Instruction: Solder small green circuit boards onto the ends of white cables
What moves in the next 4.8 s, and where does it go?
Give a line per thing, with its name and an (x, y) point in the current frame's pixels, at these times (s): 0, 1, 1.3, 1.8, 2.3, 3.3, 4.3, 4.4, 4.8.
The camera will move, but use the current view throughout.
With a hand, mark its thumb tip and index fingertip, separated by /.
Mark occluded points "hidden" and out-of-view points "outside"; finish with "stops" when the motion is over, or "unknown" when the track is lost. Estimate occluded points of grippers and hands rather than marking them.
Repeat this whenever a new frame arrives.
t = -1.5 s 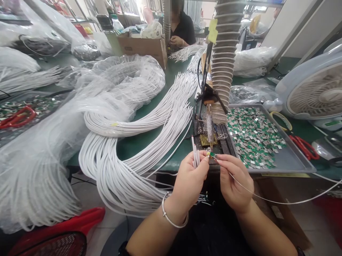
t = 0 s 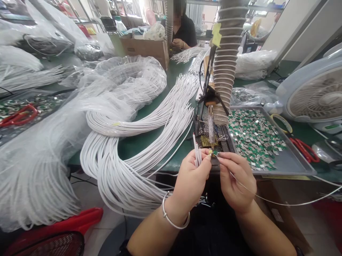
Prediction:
solder wire: (268, 201) (269, 205) (270, 202) (268, 187) (268, 187) (268, 189) (269, 184) (269, 184) (269, 189)
handful of white cables: (197, 153) (200, 162) (198, 160) (197, 154) stops
small green circuit board: (215, 153) (214, 163) (212, 160) (211, 153) (211, 150) (211, 153) (214, 153) stops
left hand: (210, 156)/(210, 156) (212, 165)/(213, 170) (210, 164)/(210, 171) (210, 158)/(208, 164) (210, 155)/(208, 161) (209, 159)/(209, 164) (209, 155)/(212, 160) stops

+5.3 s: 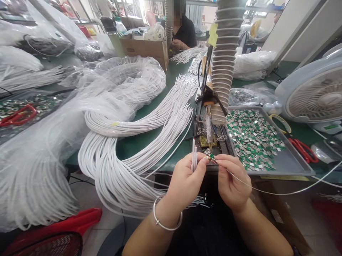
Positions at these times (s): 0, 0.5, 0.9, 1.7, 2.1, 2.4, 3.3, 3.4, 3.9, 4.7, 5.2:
solder wire: (266, 193) (272, 196) (295, 193) (289, 176) (290, 178) (290, 188) (267, 201) (266, 202) (270, 225) (266, 207) (268, 207)
handful of white cables: (194, 156) (188, 163) (197, 163) (195, 163) (196, 162) (195, 161) (199, 164) (198, 164) (196, 161) (196, 160) (198, 155)
small green circuit board: (211, 156) (217, 167) (218, 163) (227, 165) (227, 165) (227, 164) hidden hidden hidden hidden hidden
small green circuit board: hidden hidden hidden hidden hidden (244, 152) (213, 164) (212, 164) (210, 161) (211, 158) (213, 154)
left hand: (207, 158)/(209, 163) (198, 159)/(203, 165) (206, 167)/(204, 175) (207, 170)/(204, 166) (207, 167)/(205, 164) (206, 166)/(205, 163) (211, 168)/(208, 170) (211, 168)/(208, 169) (206, 163)/(205, 168) (206, 161)/(206, 167) (207, 157)/(207, 161)
right hand: (221, 167)/(215, 164) (226, 175)/(219, 171) (248, 157)/(242, 153) (247, 153)/(242, 153) (248, 151)/(244, 151) (248, 154)/(244, 151) (219, 168)/(215, 165) (219, 168)/(215, 165) (226, 175)/(221, 165) (222, 174)/(214, 168) (222, 169)/(214, 162)

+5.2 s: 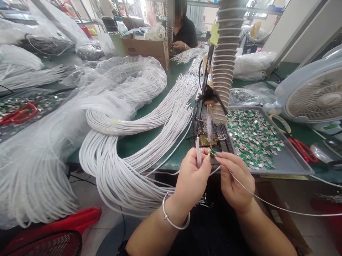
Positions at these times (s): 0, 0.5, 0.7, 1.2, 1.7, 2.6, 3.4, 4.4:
solder wire: (267, 204) (268, 203) (267, 200) (267, 203) (268, 207) (267, 192) (267, 190) (275, 202)
handful of white cables: (199, 154) (199, 153) (199, 152) (199, 155) (201, 161) (198, 152) (198, 150) (197, 169)
small green circuit board: (213, 152) (214, 150) (213, 150) (212, 153) (215, 164) (211, 151) (210, 148) (213, 166)
left hand: (207, 156)/(207, 160) (208, 154)/(208, 159) (208, 154)/(208, 159) (208, 157)/(208, 162) (209, 164)/(211, 167) (208, 157)/(209, 162) (208, 154)/(208, 156) (202, 167)/(210, 170)
right hand: (222, 167)/(215, 160) (223, 166)/(216, 160) (222, 165)/(215, 159) (224, 168)/(217, 161) (221, 165)/(216, 165) (222, 165)/(215, 160) (221, 161)/(214, 156) (236, 167)/(228, 160)

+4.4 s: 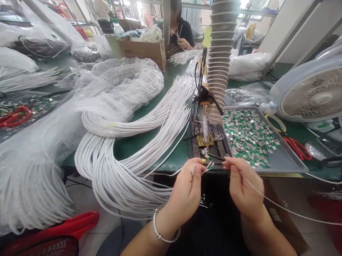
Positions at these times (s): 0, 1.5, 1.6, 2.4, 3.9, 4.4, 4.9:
solder wire: (270, 201) (262, 204) (261, 203) (262, 207) (261, 197) (262, 196) (261, 200)
handful of white cables: (194, 170) (196, 162) (195, 162) (194, 164) (193, 154) (193, 156) (195, 162)
small green circuit board: hidden (212, 159) (211, 159) (210, 160) (211, 151) (210, 153) (210, 164)
left hand: (199, 168)/(207, 170) (205, 160)/(206, 164) (208, 160)/(207, 167) (206, 163)/(203, 172) (207, 154)/(204, 156) (206, 156)/(203, 161) (207, 163)/(208, 168)
right hand: (232, 167)/(224, 160) (218, 164)/(214, 161) (217, 163)/(214, 160) (220, 168)/(214, 160) (218, 163)/(211, 158) (218, 165)/(212, 160) (216, 163)/(212, 162)

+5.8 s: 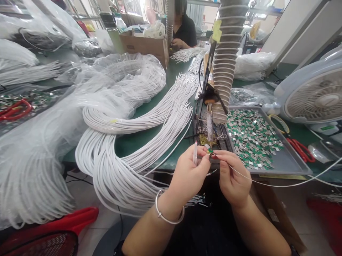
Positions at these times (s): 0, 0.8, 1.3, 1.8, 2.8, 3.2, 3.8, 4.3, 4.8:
solder wire: (265, 185) (266, 186) (268, 192) (293, 181) (276, 202) (265, 205) (265, 207) (270, 219) (266, 200)
handful of white cables: (195, 154) (194, 152) (196, 164) (193, 166) (192, 166) (192, 168) (193, 171) (191, 165) (193, 162)
small green circuit board: (209, 149) (210, 147) (210, 160) hidden hidden hidden hidden hidden hidden
small green circuit board: hidden hidden hidden hidden (232, 156) (213, 160) (212, 162) (211, 157) (212, 154)
left hand: (209, 156)/(207, 159) (209, 153)/(206, 156) (206, 161)/(208, 168) (202, 164)/(206, 169) (204, 160)/(204, 166) (206, 161)/(204, 168) (210, 164)/(206, 171) (206, 160)/(204, 167) (208, 157)/(205, 163)
right hand: (221, 162)/(215, 158) (220, 160)/(214, 156) (224, 168)/(216, 163) (245, 154)/(239, 151) (235, 159)/(231, 158) (220, 164)/(217, 162) (218, 166)/(216, 164) (227, 174)/(223, 159) (221, 169)/(214, 163)

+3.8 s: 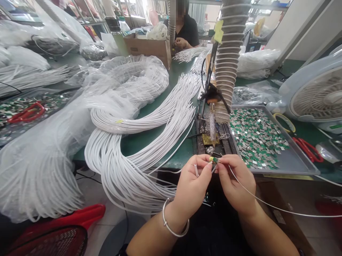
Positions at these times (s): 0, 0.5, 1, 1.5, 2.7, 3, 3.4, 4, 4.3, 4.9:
solder wire: (268, 206) (273, 218) (269, 199) (271, 195) (270, 194) (270, 195) (270, 200) (270, 185) stops
handful of white cables: (196, 169) (195, 164) (196, 161) (198, 157) (197, 158) (196, 167) (197, 166) (195, 157) stops
small green circuit board: (215, 161) (214, 156) (214, 153) (216, 150) (215, 152) (216, 158) (216, 160) (212, 149) (212, 147) (212, 146)
left hand: (213, 163)/(209, 170) (209, 158)/(206, 165) (211, 156)/(208, 162) (213, 152)/(208, 159) (212, 154)/(207, 160) (212, 160)/(211, 165) (214, 162)/(214, 168) (212, 154)/(208, 160) stops
right hand: (221, 165)/(219, 163) (230, 172)/(226, 158) (224, 168)/(217, 162) (224, 163)/(217, 157) (224, 164)/(217, 159) (224, 163)/(217, 158) (221, 163)/(216, 161) (223, 163)/(216, 158) (223, 160)/(216, 155) (222, 160)/(216, 156)

